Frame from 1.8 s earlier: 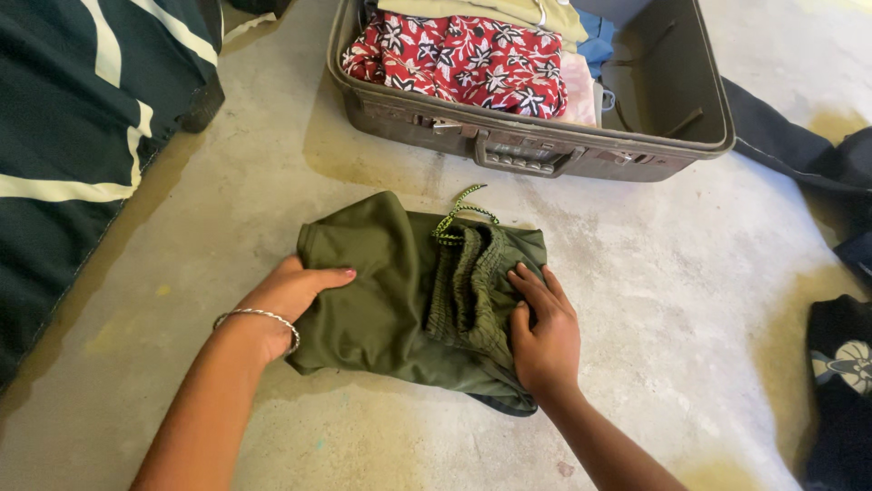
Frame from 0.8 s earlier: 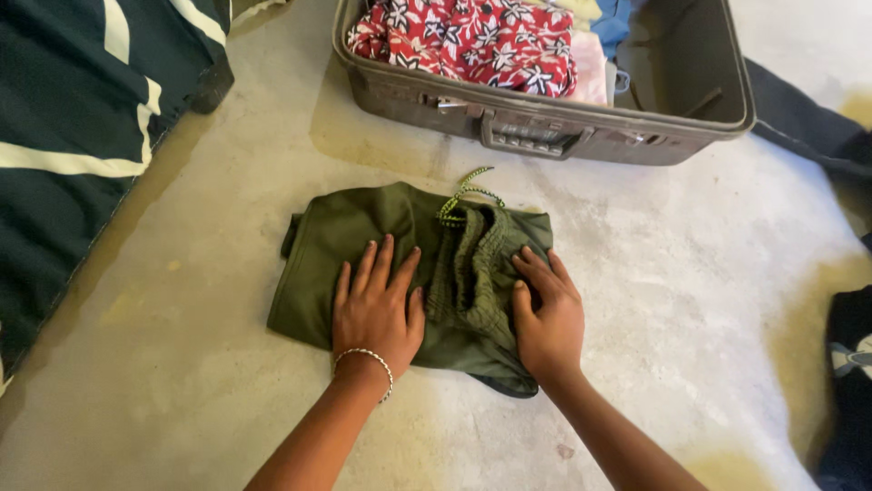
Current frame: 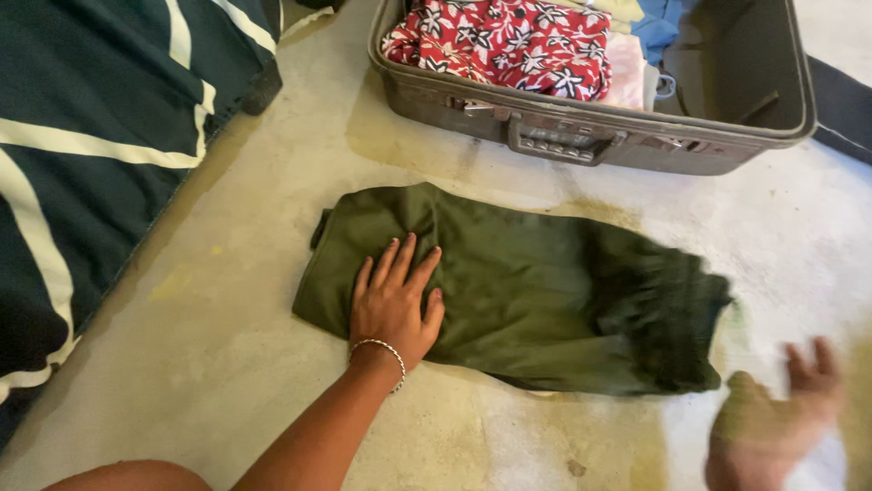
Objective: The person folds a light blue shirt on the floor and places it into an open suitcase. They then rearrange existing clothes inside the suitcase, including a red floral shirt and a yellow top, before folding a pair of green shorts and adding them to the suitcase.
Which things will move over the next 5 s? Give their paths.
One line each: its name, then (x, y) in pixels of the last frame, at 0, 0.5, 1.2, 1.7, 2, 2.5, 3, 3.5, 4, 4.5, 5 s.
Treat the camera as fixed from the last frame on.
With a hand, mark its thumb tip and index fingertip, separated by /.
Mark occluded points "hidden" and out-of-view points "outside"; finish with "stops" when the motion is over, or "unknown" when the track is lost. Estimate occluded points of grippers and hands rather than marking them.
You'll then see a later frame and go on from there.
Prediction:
olive green shorts: (511, 293) (507, 291) (503, 286) (500, 286) (527, 292) (619, 247) (601, 254) (717, 12) (667, 62) (665, 53) (726, 65)
left hand: (436, 291)/(435, 247) (439, 294)/(434, 249) (457, 306)/(437, 242) (494, 290)/(476, 228) (489, 258)/(510, 208) (521, 219)/(538, 216) (579, 246)/(553, 211) (665, 59)/(619, 4) (644, 125)/(638, 71) (712, 54)/(667, 39) (669, 91)/(656, 13)
right hand: (729, 365)/(801, 323) (509, 386)/(529, 297) (539, 365)/(529, 299) (518, 312)/(521, 282) (483, 341)/(514, 274) (670, 272)/(626, 261) (663, 260)/(627, 255) (746, 59)/outside (702, 106)/(694, 109) (706, 85)/(706, 78) (734, 87)/(773, 33)

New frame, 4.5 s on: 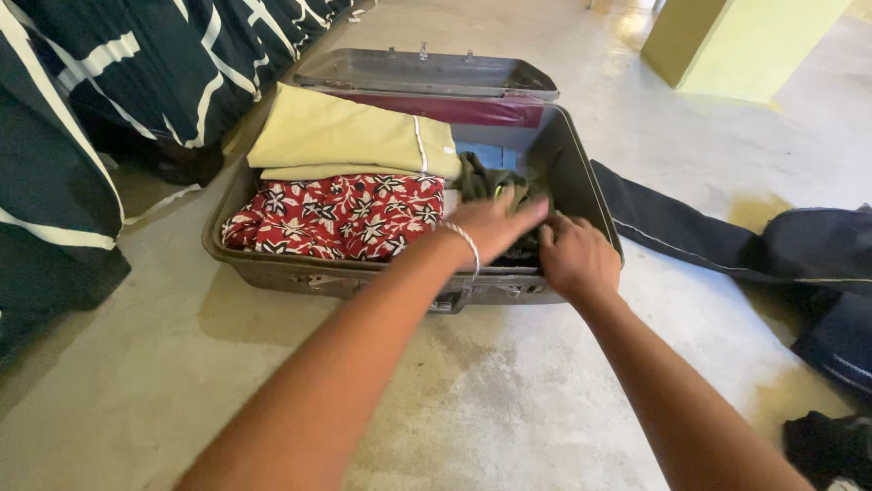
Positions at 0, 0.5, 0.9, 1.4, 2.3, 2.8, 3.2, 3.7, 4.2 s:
olive green shorts: (507, 205) (566, 217) stops
left hand: (538, 211)/(507, 191) (509, 248)/(485, 182) (561, 168)/(494, 42) unknown
right hand: (547, 229)/(547, 218) (558, 243)/(577, 196) (675, 173)/(692, 87) unknown

